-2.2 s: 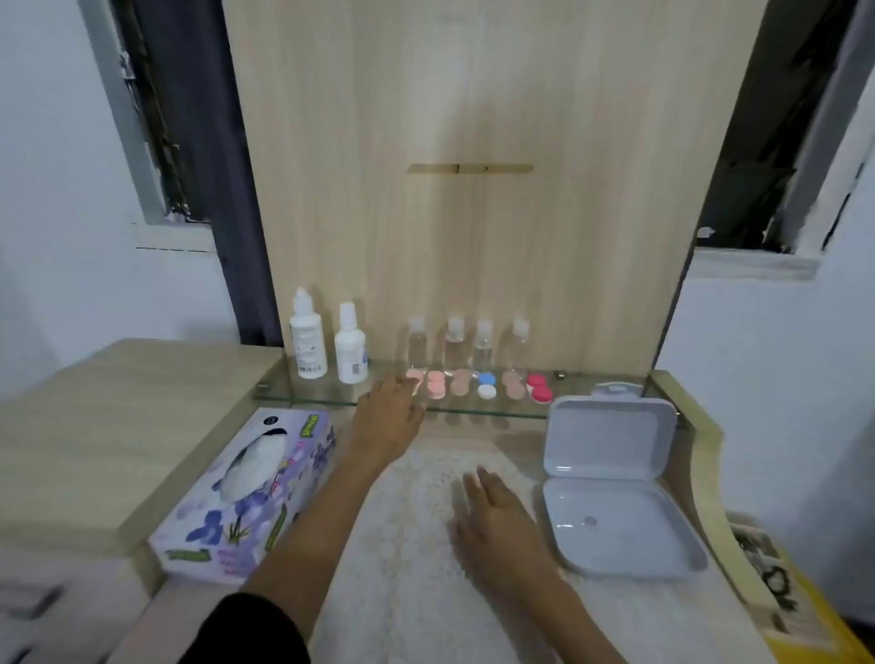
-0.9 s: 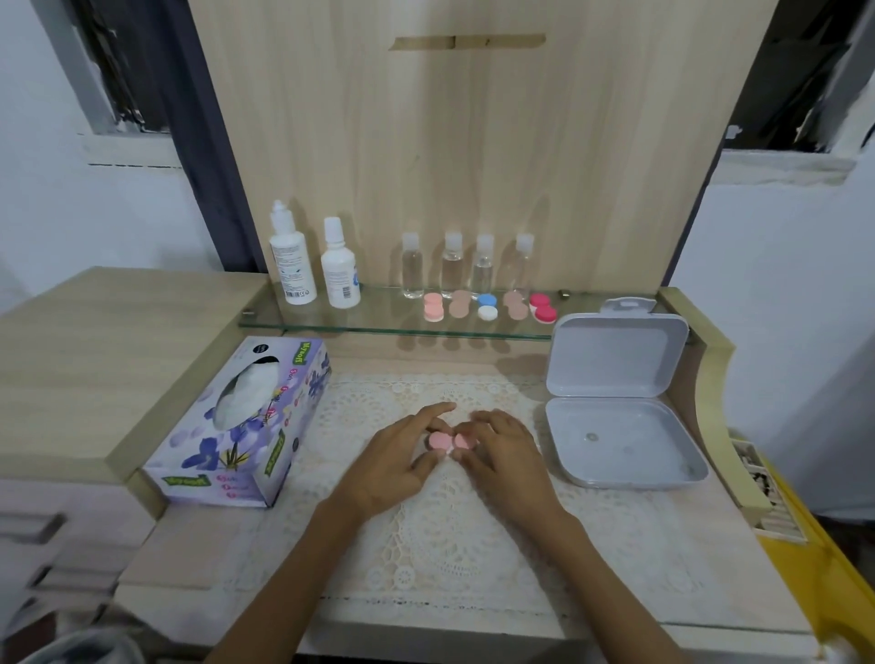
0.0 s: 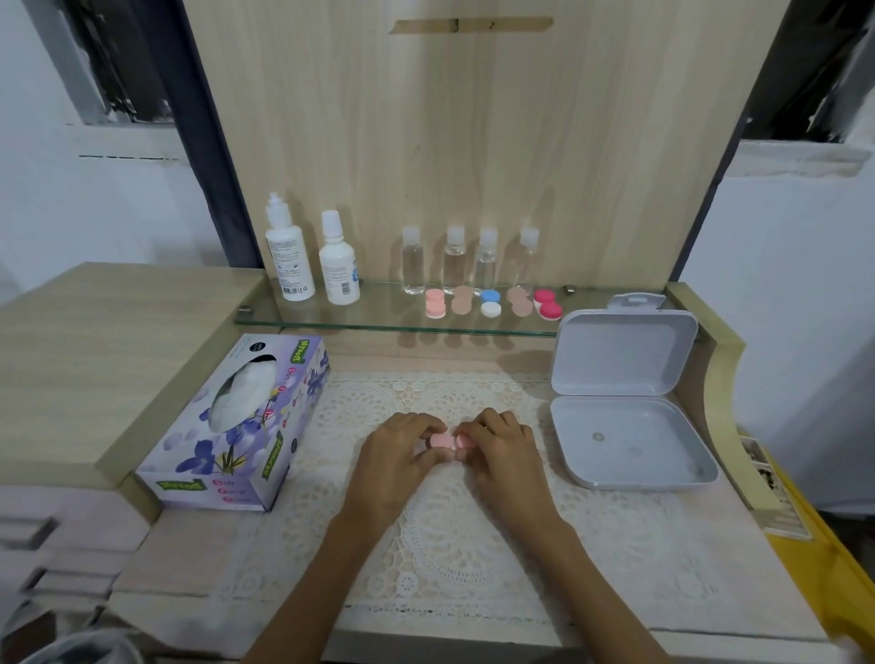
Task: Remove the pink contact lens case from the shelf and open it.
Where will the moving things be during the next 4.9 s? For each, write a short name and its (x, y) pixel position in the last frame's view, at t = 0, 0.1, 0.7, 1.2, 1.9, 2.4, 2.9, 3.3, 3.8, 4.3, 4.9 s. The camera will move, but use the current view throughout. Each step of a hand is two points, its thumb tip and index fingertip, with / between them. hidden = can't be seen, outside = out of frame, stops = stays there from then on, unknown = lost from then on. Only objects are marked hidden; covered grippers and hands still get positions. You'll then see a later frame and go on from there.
pink lens case cap: (442, 440) (442, 439) (442, 438) (428, 423) hidden hidden hidden hidden hidden hidden (420, 428)
pink lens case cap: (462, 441) (464, 441) (465, 441) (465, 441) (466, 441) (466, 439) (468, 438) (466, 438) (468, 436) (487, 427) (484, 424)
left hand: (452, 449)/(445, 422) (459, 448)/(455, 420) (445, 446)/(451, 413) (442, 425)/(432, 410) (451, 445)/(446, 430) (453, 444)/(449, 428) (452, 444)/(449, 429) (452, 442)/(447, 428) (450, 444)/(448, 429) (450, 445)/(448, 428) (435, 440)/(404, 387)
right hand: (464, 451)/(456, 435) (462, 448)/(457, 435) (460, 450)/(456, 434) (459, 449)/(455, 432) (457, 447)/(457, 423) (460, 441)/(466, 437) (454, 445)/(464, 427) (456, 443)/(464, 420) (461, 442)/(460, 410) (487, 442)/(471, 421) (465, 447)/(473, 427)

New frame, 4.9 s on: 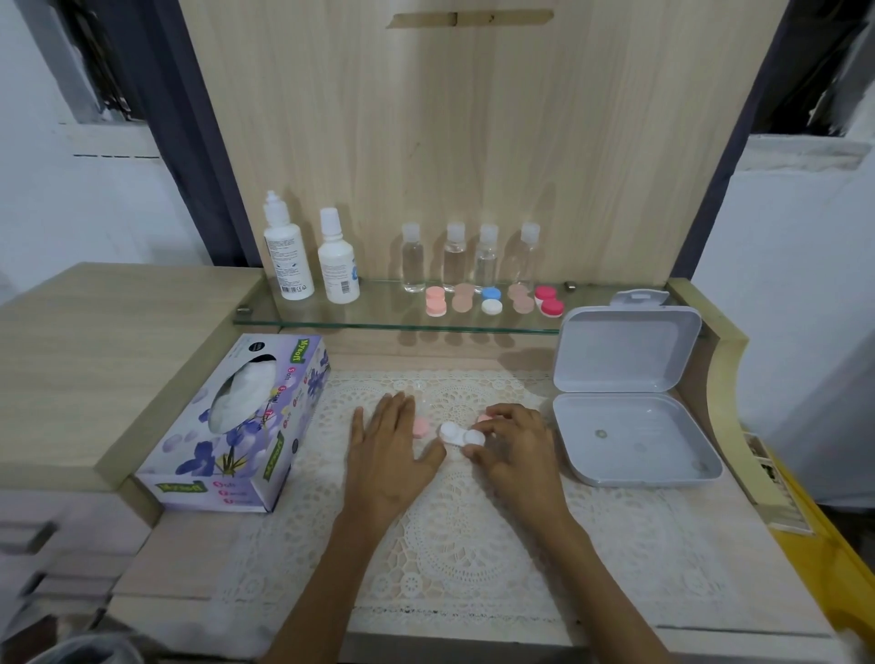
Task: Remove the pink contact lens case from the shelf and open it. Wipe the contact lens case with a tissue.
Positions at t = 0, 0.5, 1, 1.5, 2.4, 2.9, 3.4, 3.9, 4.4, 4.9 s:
white contact lens case base: (462, 435) (493, 411) (603, 413) (613, 427) (503, 426) (464, 453) stops
white tissue: hidden hidden hidden hidden hidden hidden hidden (263, 375) (261, 374) (246, 368)
left hand: (437, 439)/(405, 385) (440, 434)/(406, 381) (440, 436)/(408, 384) (440, 436)/(411, 385) (439, 434)/(412, 387) (415, 415)/(424, 392) (243, 381)/(245, 375) (241, 380)/(228, 382) (224, 386)/(221, 393) (215, 328)/(205, 332)
right hand: (467, 446)/(475, 426) (491, 424)/(506, 409) (605, 424)/(619, 412) (625, 443)/(622, 426) (511, 433)/(519, 419) (465, 460)/(474, 431) (469, 460)/(474, 440) stops

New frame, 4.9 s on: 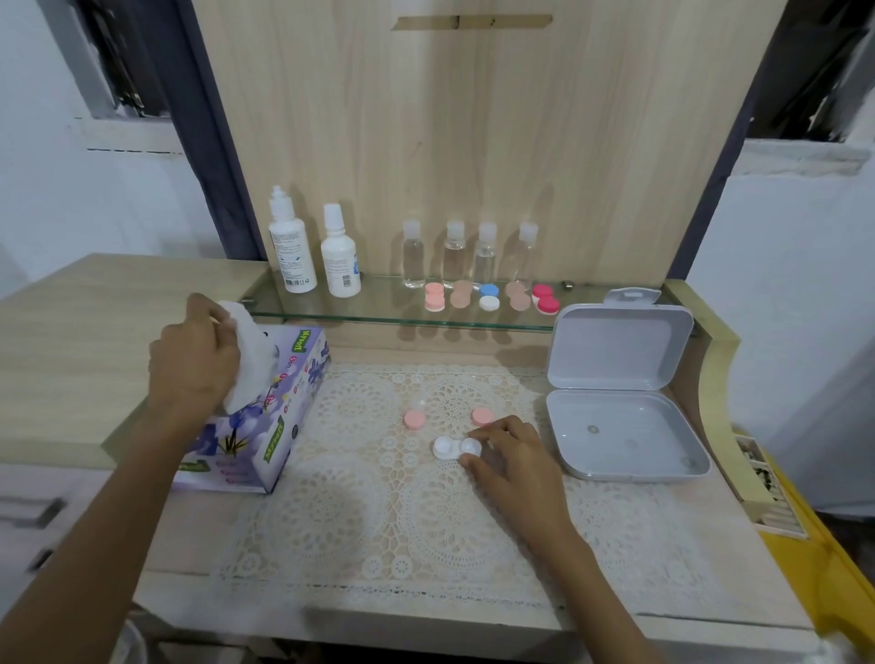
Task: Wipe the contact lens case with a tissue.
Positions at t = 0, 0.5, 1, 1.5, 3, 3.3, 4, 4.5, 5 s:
white tissue: (249, 356) (338, 360) (443, 415) (437, 418) (442, 417) (441, 422) (440, 419) (437, 427) (432, 430)
left hand: (220, 317)/(210, 320) (338, 312)/(341, 307) (447, 437)/(454, 421) (452, 447)/(456, 447) (440, 461)/(457, 448) (440, 461)/(457, 450) (441, 439)/(454, 418) (447, 454)/(451, 420) (443, 451)/(440, 424)

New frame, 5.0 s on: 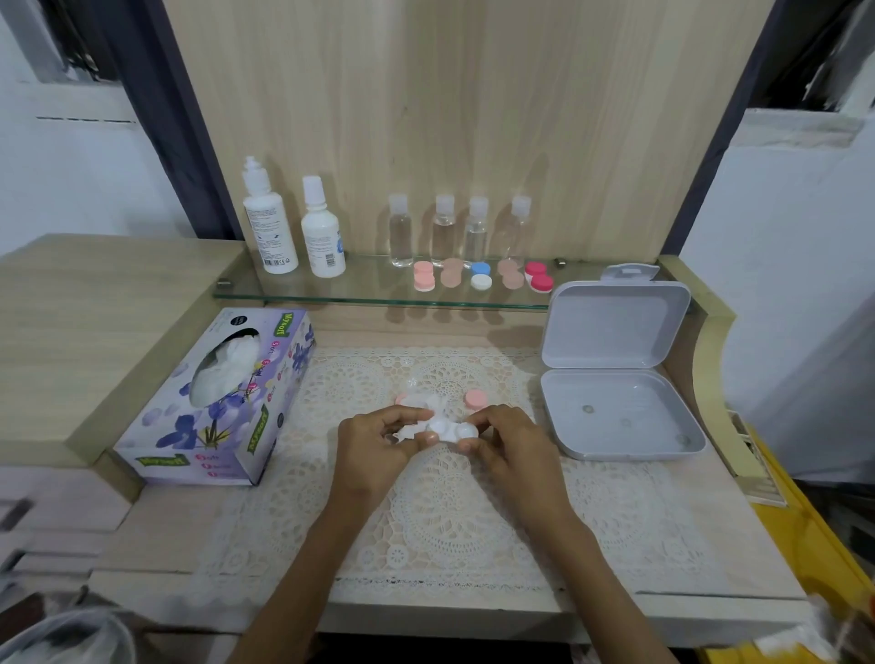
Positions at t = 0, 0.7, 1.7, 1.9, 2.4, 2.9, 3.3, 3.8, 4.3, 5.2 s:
white tissue: (425, 415) (417, 425) (487, 444) (467, 449) (465, 462) (462, 454) (467, 458) (468, 457) (486, 446) (476, 432)
left hand: (437, 435)/(433, 409) (405, 410)/(416, 399) (450, 438)/(447, 406) stops
right hand: (459, 434)/(467, 425) (456, 435)/(463, 423) (496, 415)/(491, 420) (476, 425)/(472, 423) (470, 426)/(470, 427) (465, 439)/(465, 433) (464, 439)/(465, 434) (465, 440)/(466, 431) (480, 422)/(485, 422) (459, 442)/(474, 432)

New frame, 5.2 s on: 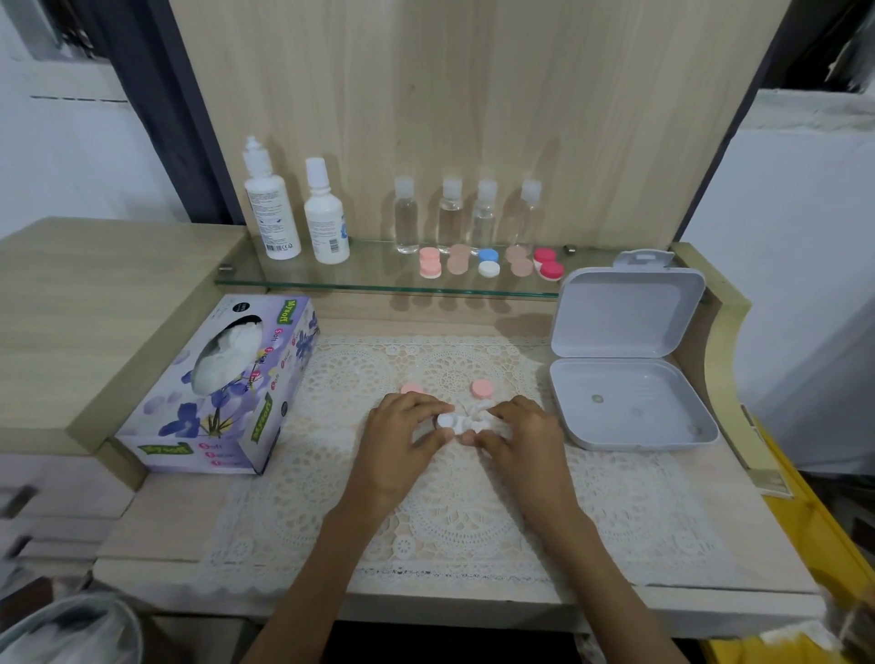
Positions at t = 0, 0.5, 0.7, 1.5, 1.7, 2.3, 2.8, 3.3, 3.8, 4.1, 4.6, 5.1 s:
white tissue: (483, 422) (489, 422) (493, 415) (498, 423) (515, 419) (494, 427) (500, 423) (482, 418) (474, 404) (455, 407) (313, 429) outside
left hand: (453, 425)/(455, 400) (451, 428)/(451, 403) (451, 428)/(451, 402) (451, 428)/(453, 402) (450, 428)/(452, 401) (456, 426)/(461, 400) (457, 432)/(456, 405) (457, 429)/(453, 405) (440, 417)/(452, 407) (411, 425)/(430, 401) (251, 483)/(272, 460) outside
right hand: (466, 432)/(481, 422) (482, 419)/(485, 420) (490, 407)/(497, 402) (485, 431)/(482, 410) (503, 412)/(503, 404) (478, 420)/(470, 417) (477, 418)/(486, 417) (492, 412)/(478, 402) (502, 409)/(483, 384) (493, 418)/(474, 405) (367, 433)/(344, 423) outside

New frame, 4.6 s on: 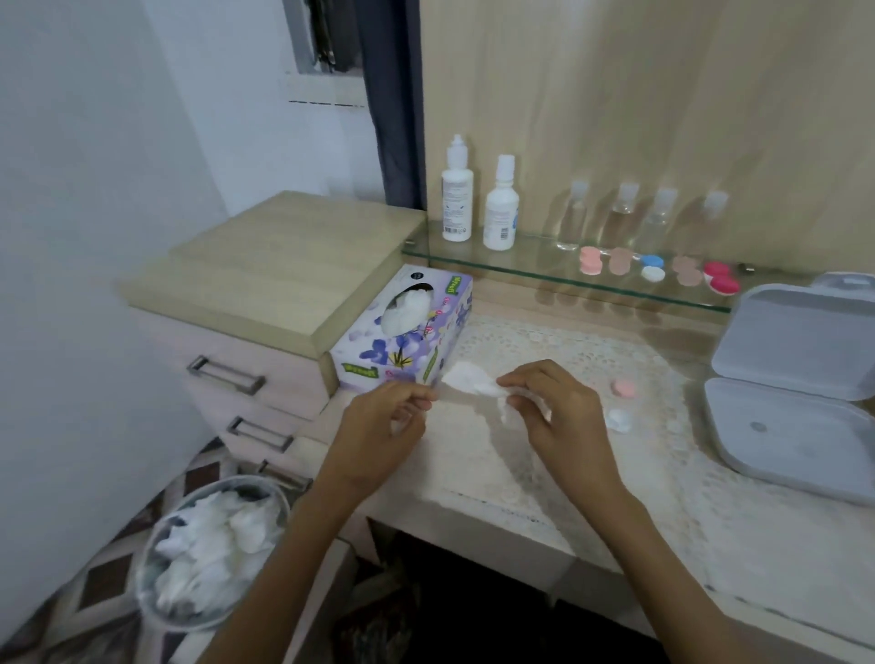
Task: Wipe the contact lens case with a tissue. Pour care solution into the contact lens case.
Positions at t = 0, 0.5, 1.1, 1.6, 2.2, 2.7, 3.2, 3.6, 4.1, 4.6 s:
white tissue: (473, 381) (210, 455) (191, 526) (198, 530) hidden hidden hidden hidden hidden hidden
short white solution bottle: (500, 209) (500, 209) (500, 209) (500, 209) (500, 209) (500, 209) (500, 209) (500, 209) (498, 202) (521, 246)
left hand: (419, 411)/(433, 399) (190, 473)/(198, 469) (164, 548)/(175, 524) (168, 558)/(181, 534) (255, 430)/(270, 417) (470, 396)/(485, 392) (598, 413)/(596, 389) (571, 345)/(575, 330) (517, 227)/(478, 191) (543, 267)/(518, 232)
right hand: (517, 396)/(502, 381) (237, 455)/(218, 453) (232, 507)/(216, 501) (240, 514)/(216, 502) (305, 454)/(283, 441) (566, 421)/(555, 398) (607, 422)/(609, 402) stops

